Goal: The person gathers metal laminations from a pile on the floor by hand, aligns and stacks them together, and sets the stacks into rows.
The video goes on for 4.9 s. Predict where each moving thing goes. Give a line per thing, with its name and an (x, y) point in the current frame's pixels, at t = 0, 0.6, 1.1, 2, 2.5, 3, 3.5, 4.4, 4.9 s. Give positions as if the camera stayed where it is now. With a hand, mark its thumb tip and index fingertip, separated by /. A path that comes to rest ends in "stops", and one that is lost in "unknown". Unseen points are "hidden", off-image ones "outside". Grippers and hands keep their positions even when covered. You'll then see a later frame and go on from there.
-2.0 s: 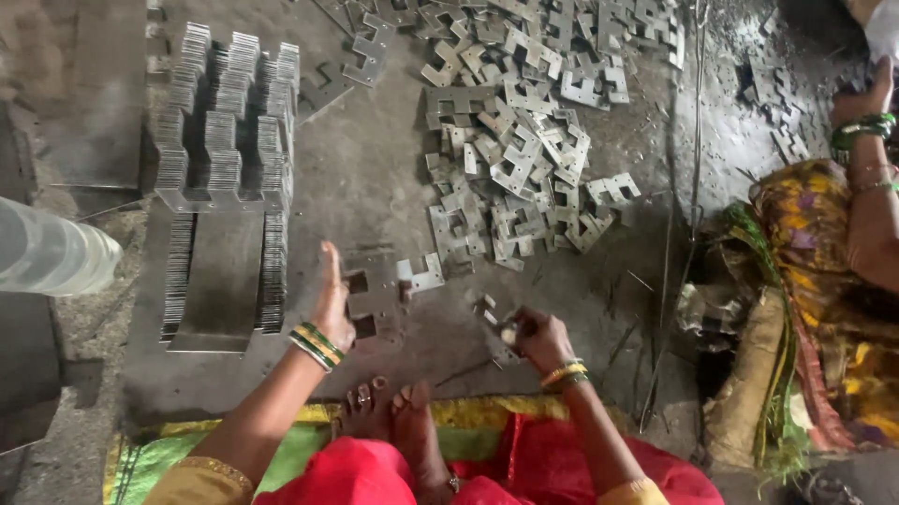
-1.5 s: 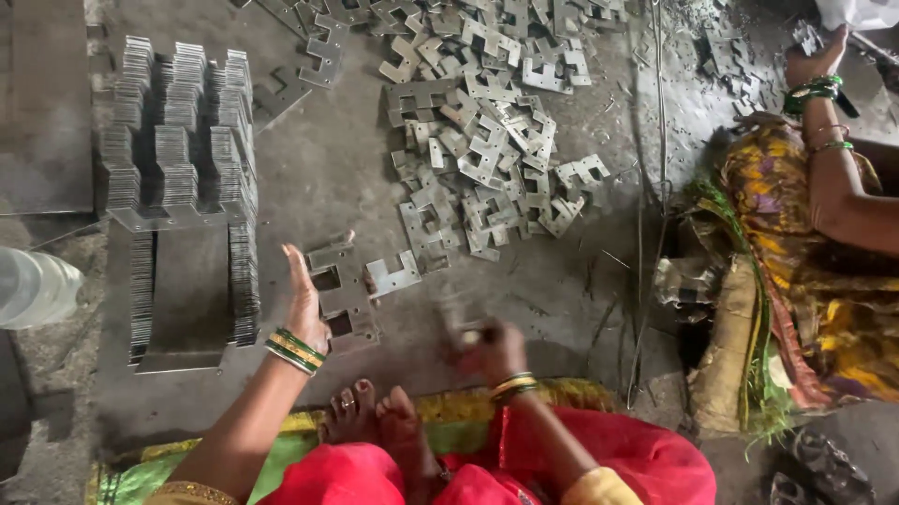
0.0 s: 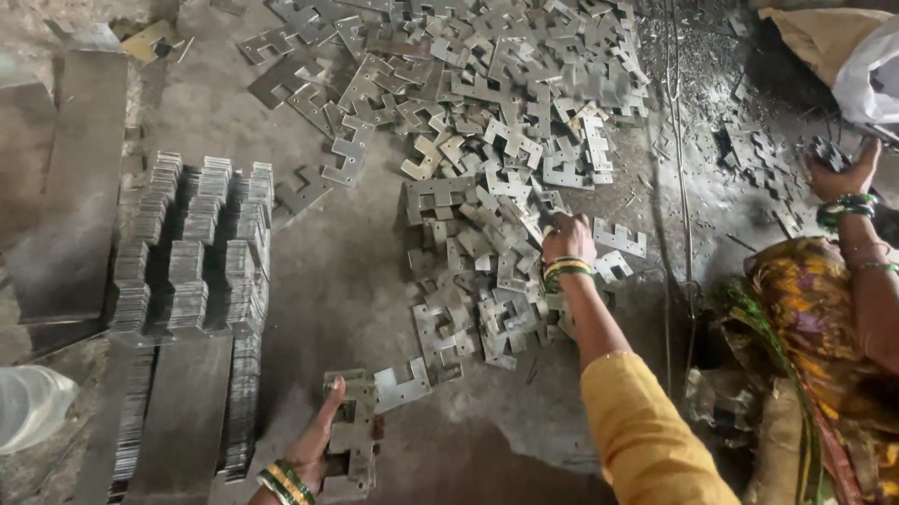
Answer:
stack of E-shaped metal laminations: (351, 432) (364, 426) (379, 411) (371, 414) (380, 395) (388, 410) stops
left hand: (339, 380)/(370, 399) (348, 376)/(382, 394) (377, 381)/(398, 380) (357, 361)/(385, 367) (361, 367)/(383, 355) (370, 380)/(380, 359) (368, 384)/(385, 372) (369, 370)/(382, 357) (370, 385)/(378, 368)
right hand: (554, 233)/(550, 218) (531, 281)/(523, 260) (519, 340)/(517, 321) (452, 317)/(445, 295) (470, 338)/(475, 314) (476, 374)/(442, 347) (472, 359)/(440, 338) (455, 374)/(429, 361) (457, 361)/(441, 327)

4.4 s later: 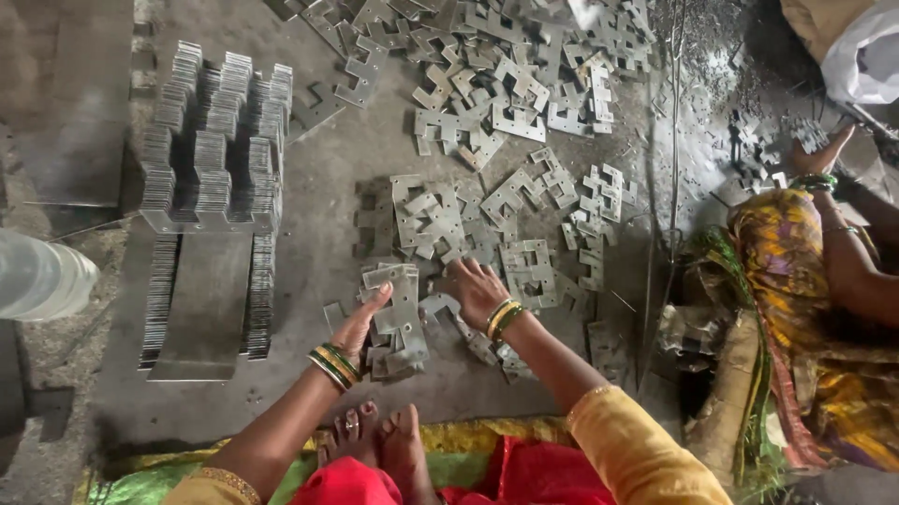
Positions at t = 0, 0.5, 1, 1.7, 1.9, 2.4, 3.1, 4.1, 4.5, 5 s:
stack of E-shaped metal laminations: (396, 321) (391, 325) (389, 322) (409, 297) (421, 303) (420, 306) (426, 306) (420, 317) stops
left hand: (383, 287)/(392, 282) (383, 301)/(386, 294) (378, 292)/(390, 296) (402, 273)/(418, 285) (415, 286)/(428, 280) (409, 270)/(430, 281) (412, 270)/(436, 276) (407, 284)/(427, 287) (399, 269)/(430, 287) (413, 292)/(425, 289)
right hand: (461, 299)/(437, 286) (462, 289)/(449, 257) (463, 278)/(449, 243) (481, 302)/(505, 283) (494, 329)/(509, 294) (501, 283)/(501, 266) (509, 321)/(502, 291) (507, 284)/(499, 264) (481, 289)/(480, 268) (518, 297)/(521, 280)

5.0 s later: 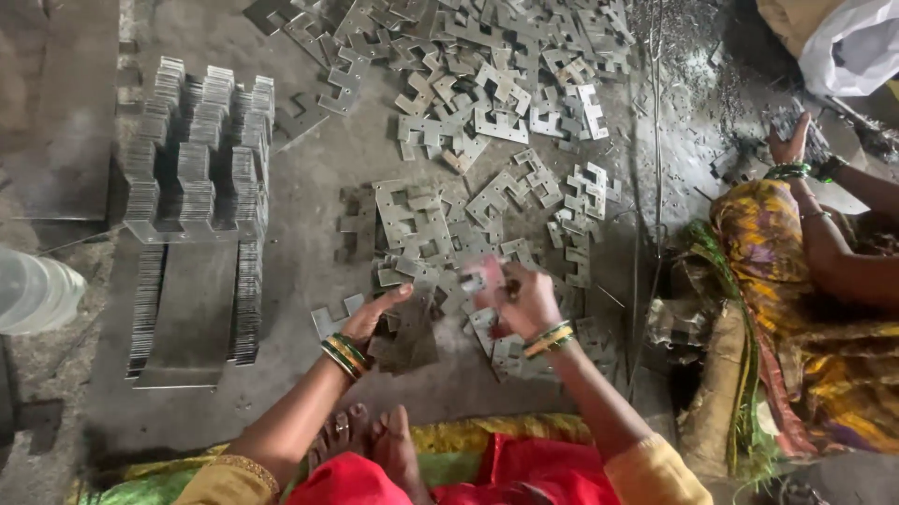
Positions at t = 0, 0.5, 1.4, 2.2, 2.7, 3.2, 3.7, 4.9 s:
stack of E-shaped metal laminations: (406, 320) (406, 323) (412, 323) (376, 304) (249, 308) (184, 347) (142, 333) (187, 220)
left hand: (399, 290)/(412, 286) (386, 280)/(404, 285) (408, 296)/(422, 302) (367, 291)/(380, 281) (232, 343)/(229, 292) (185, 329)/(138, 329) outside/(65, 251) (35, 120)/(79, 112)
right hand: (501, 288)/(504, 272) (485, 356)/(508, 338) (526, 357)/(522, 357) (439, 290)/(413, 274) (326, 276)/(302, 260) (225, 365)/(229, 277) (182, 358)/(195, 275) (186, 254)/(261, 164)

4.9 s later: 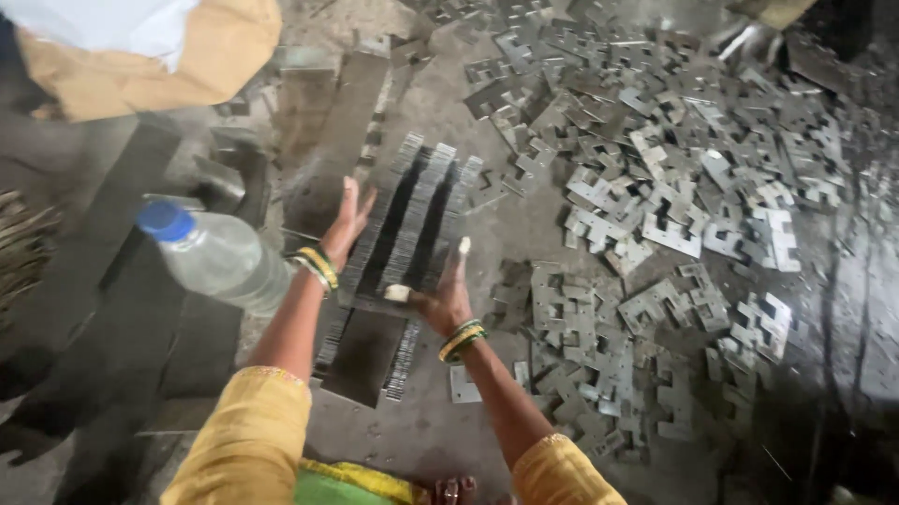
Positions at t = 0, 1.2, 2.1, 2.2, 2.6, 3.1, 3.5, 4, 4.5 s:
stack of E-shaped metal laminations: hidden (521, 289) (599, 425) (610, 424) (572, 433) (583, 437) (553, 402) (545, 392) (570, 401)
E-shaped metal lamination: hidden hidden hidden hidden hidden hidden hidden (643, 383) (602, 424)
left hand: (340, 185)/(358, 180) (524, 313)/(501, 292) (591, 421)/(592, 410) (595, 405)/(595, 392) (567, 407)/(570, 395) (577, 392)/(597, 412) (569, 390)/(551, 353) (560, 386)/(529, 363) (573, 360)/(589, 385)
right hand: (393, 296)/(462, 239) (589, 320)/(612, 305) (627, 440)/(621, 428) (628, 438)/(625, 432) (624, 462)/(621, 455) (626, 461)/(611, 449) (632, 387)/(668, 381) (637, 406)/(655, 396) (665, 436)/(664, 431)

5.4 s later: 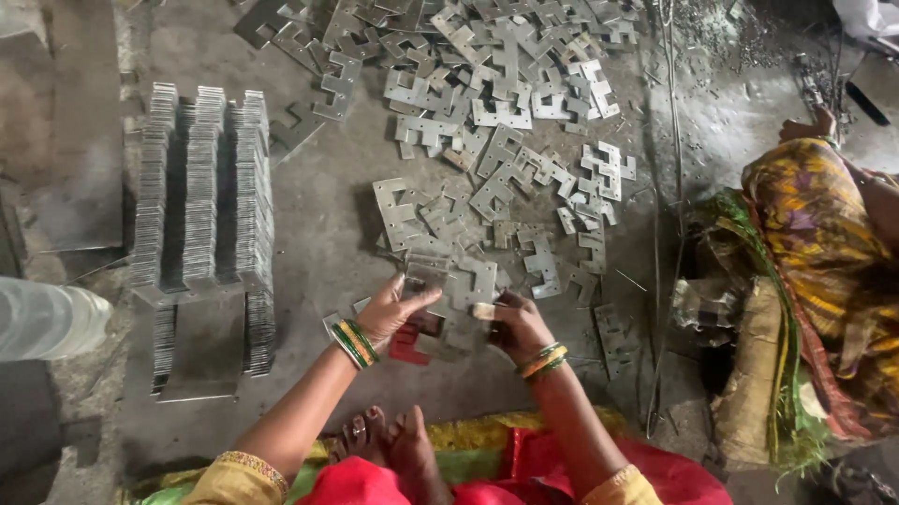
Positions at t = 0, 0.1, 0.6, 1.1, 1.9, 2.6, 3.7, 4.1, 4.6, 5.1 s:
stack of E-shaped metal laminations: (419, 309) (416, 308) (413, 307) (382, 296) (402, 315) (407, 317) (442, 288) (446, 275) (442, 271) (436, 276)
E-shaped metal lamination: (471, 302) (471, 310) (446, 291) hidden hidden hidden hidden hidden hidden hidden
E-shaped metal lamination: hidden hidden hidden hidden (484, 280) (454, 306) hidden hidden hidden hidden
E-shaped metal lamination: (541, 262) (541, 262) (541, 262) (541, 262) (541, 262) (541, 262) (554, 249) (510, 271) hidden hidden
left hand: (434, 295)/(405, 271) (428, 288)/(403, 276) (390, 249)/(438, 272) (343, 255)/(389, 255) (383, 260)/(426, 288) (390, 266)/(416, 267) (418, 239)/(455, 262) (436, 246)/(450, 244) (416, 230)/(449, 239) (429, 243)/(447, 254)
right hand: (479, 308)/(479, 295) (493, 306)/(493, 296) (457, 304)/(469, 260) (460, 333)/(461, 311) (464, 311)/(470, 280) (496, 323)/(488, 304) (541, 255)/(566, 238) (522, 256)/(529, 235) (527, 242)/(529, 216) (539, 241)/(539, 228)

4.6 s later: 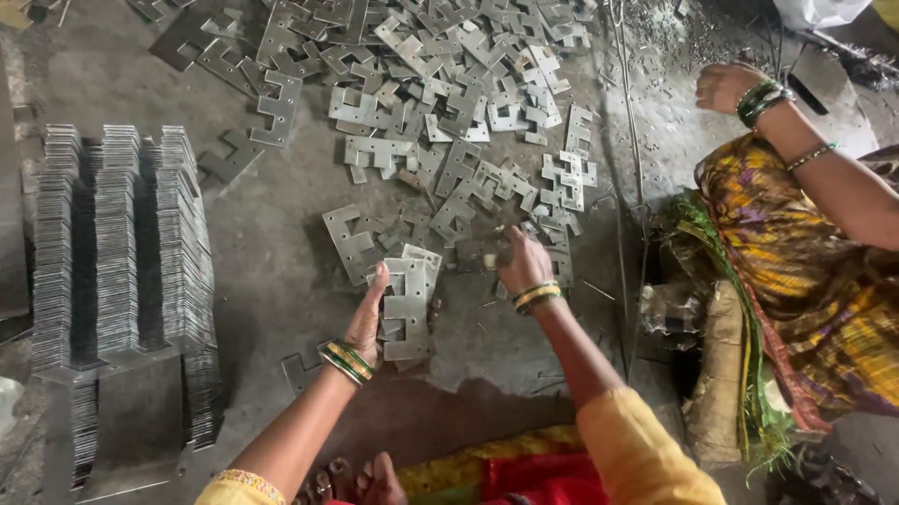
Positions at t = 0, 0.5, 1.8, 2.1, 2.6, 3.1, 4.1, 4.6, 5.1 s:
stack of E-shaped metal laminations: (407, 306) (401, 310) (374, 317) (370, 322) (387, 316) (367, 323) (340, 321) (337, 317) (326, 317)
E-shaped metal lamination: hidden hidden (476, 205) (479, 216) (402, 324) hidden hidden hidden hidden
E-shaped metal lamination: hidden hidden hidden hidden hidden (474, 249) (393, 284) hidden hidden
left hand: (376, 267)/(412, 270) (392, 277)/(411, 284) (360, 294)/(375, 295) (355, 290)/(373, 294) (365, 292)/(379, 288) (365, 313)/(374, 314) (337, 302)/(357, 299) (312, 289)/(336, 278) (311, 299)/(337, 290)
right hand: (492, 262)/(491, 235) (503, 262)/(502, 248) (477, 211)/(502, 200) (489, 211)/(494, 194) (459, 233)/(482, 208) (471, 242)/(500, 219) (430, 253)/(402, 263) (369, 260)/(381, 233) (402, 273)/(397, 249)

